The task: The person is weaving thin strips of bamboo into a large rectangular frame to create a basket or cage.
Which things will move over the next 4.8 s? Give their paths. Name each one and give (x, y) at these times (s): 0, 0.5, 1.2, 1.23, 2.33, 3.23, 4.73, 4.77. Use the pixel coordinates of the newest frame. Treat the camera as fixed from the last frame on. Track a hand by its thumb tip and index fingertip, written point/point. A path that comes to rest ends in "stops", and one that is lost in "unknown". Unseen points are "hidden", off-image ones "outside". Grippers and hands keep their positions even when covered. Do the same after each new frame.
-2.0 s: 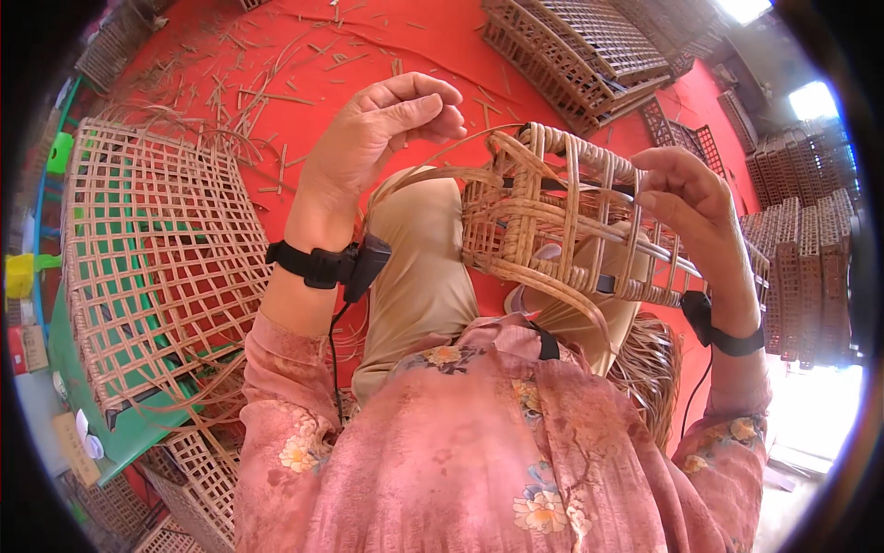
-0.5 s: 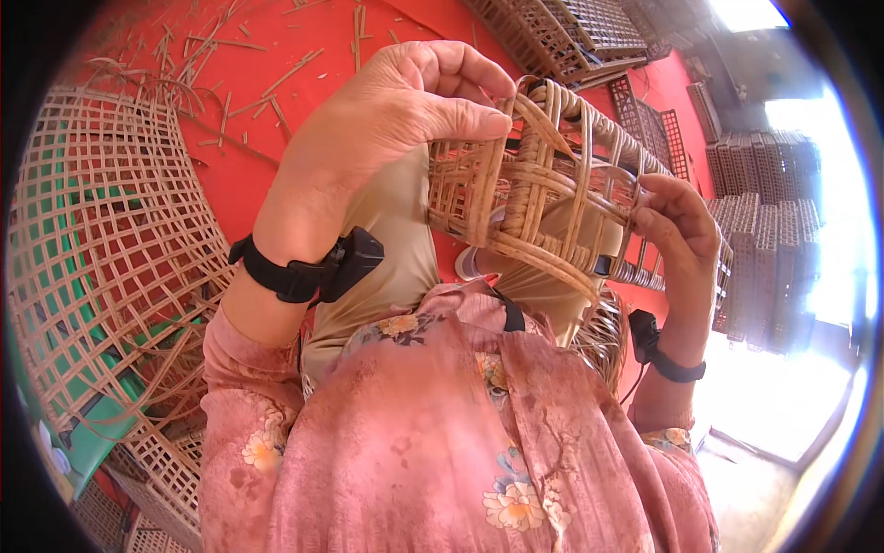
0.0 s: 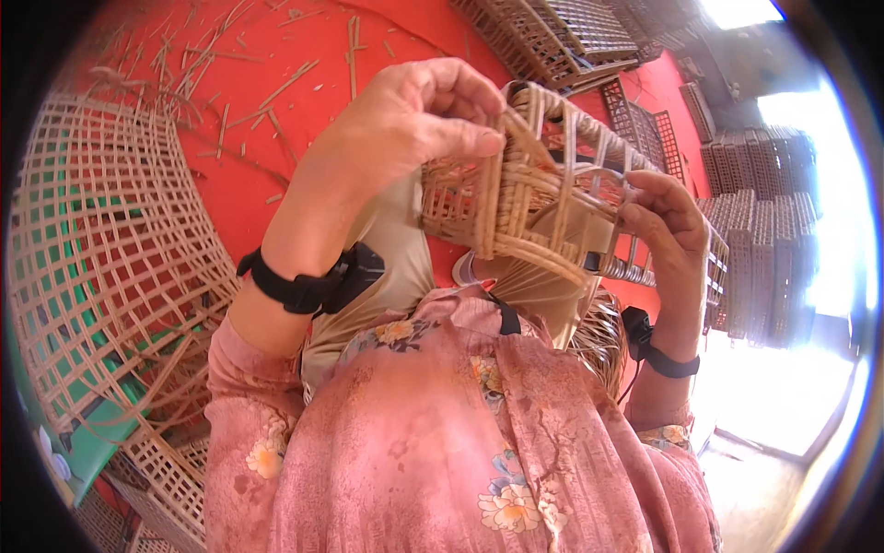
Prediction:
rectangular woven basket frame: (559, 194) (622, 214) (628, 232) (627, 234) (618, 229) (618, 228) (617, 218) (616, 218)
long thin bamboo strip: (522, 135) (517, 135) (555, 139) (555, 139) (554, 126) (556, 120) (561, 104) (560, 105)
left hand: (499, 146)/(501, 115) (496, 133)/(520, 100) (549, 132)/(527, 118) (549, 130)/(530, 115) (541, 102)/(517, 99) (544, 91)/(522, 94) (479, 91)/(521, 77) (478, 89)/(519, 76)
right hand: (630, 210)/(630, 179) (600, 185)/(597, 162) (583, 146)/(588, 155) (581, 144)/(586, 156) (581, 147)/(596, 154) (576, 147)/(586, 144) (586, 118)/(578, 105) (584, 107)/(576, 105)

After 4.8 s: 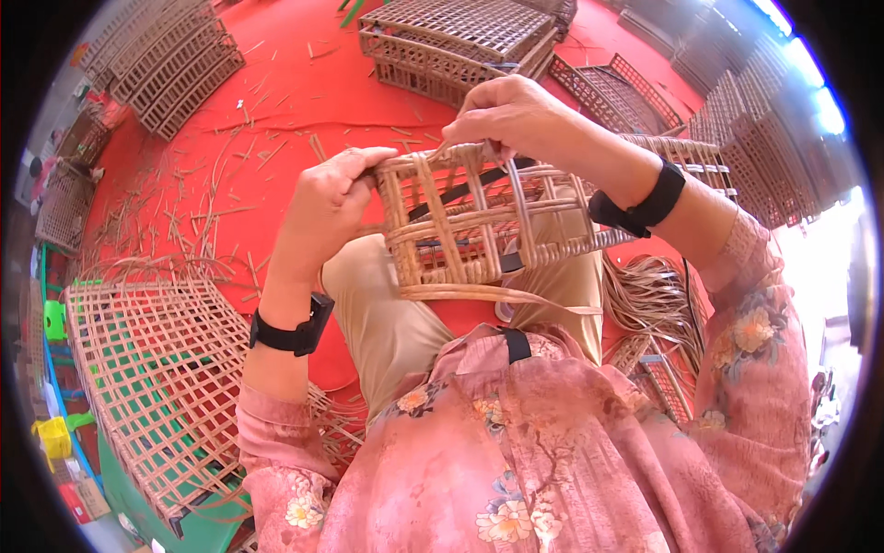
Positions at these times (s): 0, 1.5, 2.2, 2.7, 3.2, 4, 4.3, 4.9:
rectangular woven basket frame: (546, 207) (561, 192) (544, 197) (537, 199) (526, 189) (567, 188) (572, 194) (577, 197)
long thin bamboo strip: (439, 149) (727, 218) (741, 195) (732, 194) (728, 190) (730, 190) (743, 191) (744, 192)
left hand: (370, 183)/(392, 153) (424, 113)/(409, 114) (432, 135)/(429, 118) (435, 135)/(443, 117) (440, 126)/(444, 104) (552, 128)/(553, 109) (570, 134)/(556, 121) (611, 149)/(603, 131)
right hand: (453, 139)/(458, 136) (733, 223)/(725, 226) (753, 190)/(747, 185) (743, 193)/(739, 186) stops

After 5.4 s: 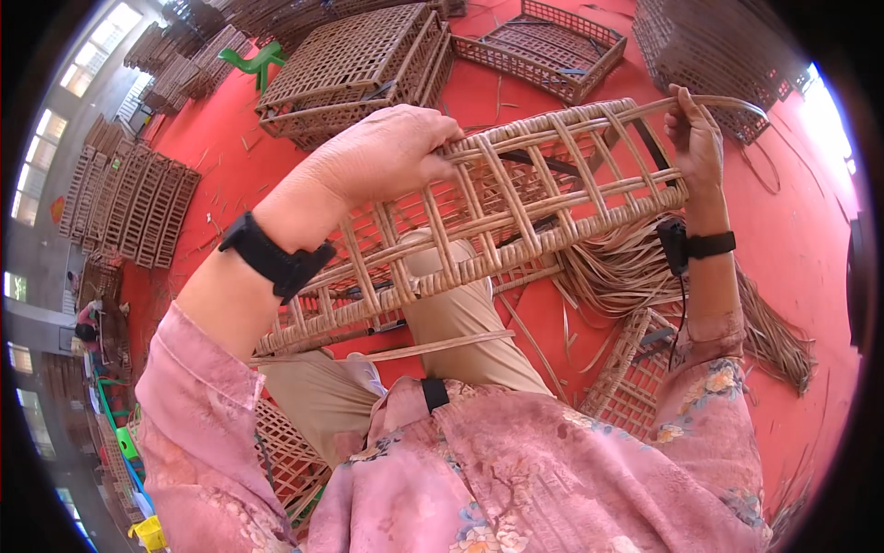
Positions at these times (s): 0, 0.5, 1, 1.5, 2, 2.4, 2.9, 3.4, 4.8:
rectangular woven basket frame: (470, 214) (472, 221) (484, 226) (491, 225) (468, 211) (444, 208) (463, 177) (407, 215) (407, 215)
long thin bamboo strip: (667, 102) (665, 103) (667, 96) (660, 98) (639, 100) (534, 121) (263, 243) (124, 359) (170, 342)
left hand: (448, 170)/(458, 136) (461, 158)/(467, 137) (509, 151)/(505, 136) (569, 147)/(540, 129) (537, 114)/(534, 82) (119, 286)/(133, 272) (204, 325)/(227, 311) (64, 398)/(65, 396) (146, 332)/(123, 299)
right hand: (683, 93)/(671, 88) (681, 92)/(670, 86) (680, 85)/(667, 81) (668, 85)/(656, 82) (657, 86)/(646, 90) (712, 159)/(691, 147) (687, 115)/(681, 114) (465, 36)/outside (152, 319)/(150, 307)

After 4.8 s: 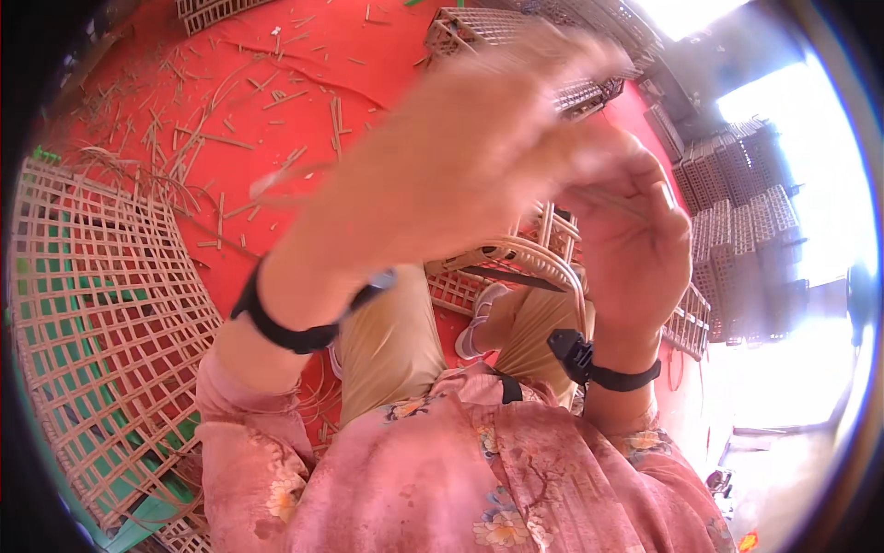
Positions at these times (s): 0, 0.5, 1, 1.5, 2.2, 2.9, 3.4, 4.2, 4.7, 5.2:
rectangular woven basket frame: (559, 249) (551, 247) (562, 247) (563, 249) (562, 244) (559, 244) (561, 238) (566, 241) (573, 236) (573, 234)
long thin bamboo strip: (601, 198) (539, 181) (498, 127) (495, 118) (493, 160) (512, 164) (480, 91) (464, 131) (478, 215) (482, 235)
left hand: (583, 126)/(600, 51) (504, 173)/(506, 163) (474, 122)/(454, 130) (459, 111)/(441, 124) (471, 148)/(445, 161) (499, 154)/(468, 165) (483, 119)/(465, 109) (491, 207)/(487, 180) (493, 244)/(469, 187) (484, 262)/(472, 198)
right hand: (670, 190)/(619, 132) (561, 176)/(561, 149) (599, 174)/(602, 153) (595, 176)/(597, 157) (561, 180)/(560, 160) (540, 188)/(541, 176) (544, 189)/(544, 178) (540, 192)/(535, 167) (509, 283)/(494, 229) (503, 279)/(487, 249)

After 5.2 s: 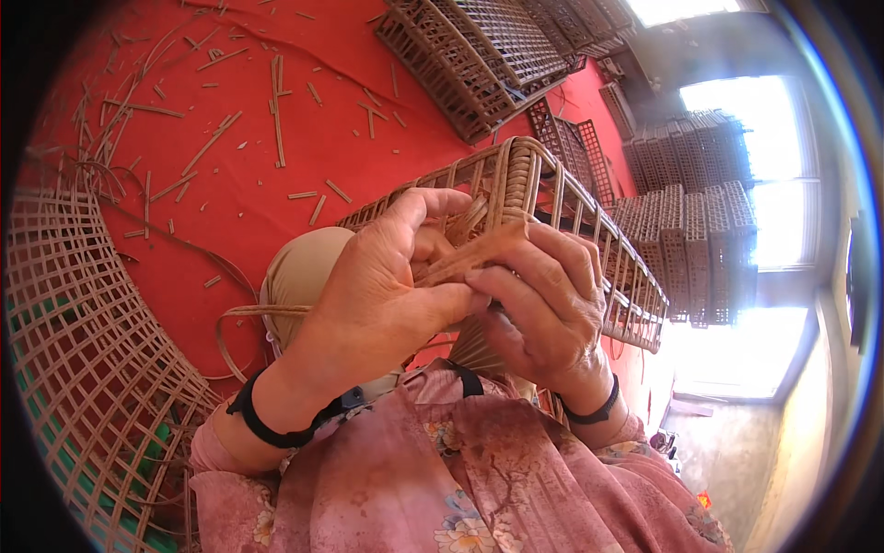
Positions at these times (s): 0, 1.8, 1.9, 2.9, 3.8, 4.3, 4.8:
rectangular woven basket frame: (539, 221) (570, 245) (571, 247) (590, 264) (599, 277) (588, 273) (603, 283)
long thin bamboo strip: (477, 252) (529, 189) (531, 189) (550, 195) (568, 209) (555, 198) (583, 199)
left hand: (480, 289)/(463, 201) (515, 180)/(492, 178) (517, 179)/(493, 176) (555, 185)/(561, 165) (549, 201)/(542, 189) (553, 183)/(548, 177) (594, 189)/(582, 179)
right hand: (493, 300)/(484, 272) (583, 217)/(575, 191) (571, 215)/(562, 190) (577, 221)/(560, 212) (599, 218)/(583, 221) (554, 228)/(562, 244) (586, 215)/(581, 226)

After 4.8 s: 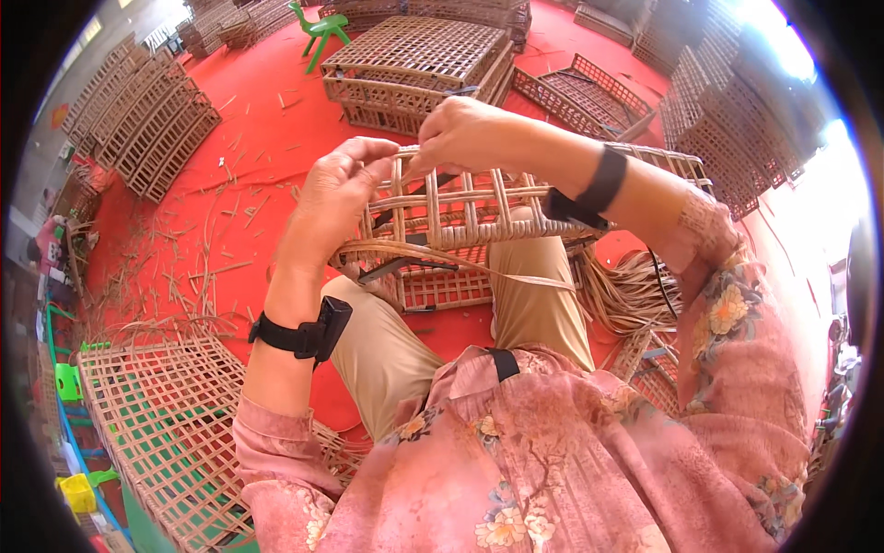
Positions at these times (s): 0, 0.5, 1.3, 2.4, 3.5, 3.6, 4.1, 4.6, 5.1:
rectangular woven basket frame: (504, 200) (507, 196) (537, 194) (547, 193) (550, 192) (548, 193) (551, 191) (567, 197) (560, 191)
long thin bamboo strip: (403, 163) (434, 168) (507, 155) (544, 156) (537, 165) (537, 165) (563, 147) (596, 151) (594, 148)
left hand: (388, 155)/(392, 152) (417, 172)/(414, 167) (494, 151)/(489, 155) (527, 149)/(518, 147) (529, 159)/(524, 156) (529, 163)/(525, 160) (555, 155)/(547, 147) (588, 149)/(575, 138) (589, 166)/(579, 154)
right hand: (418, 169)/(439, 176) (475, 188)/(479, 186) (532, 157)/(527, 171) (578, 154)/(568, 162) (568, 172)/(555, 157) (568, 173)/(555, 159) (570, 160)/(561, 137) (623, 146)/(612, 128) (609, 162)/(590, 142)

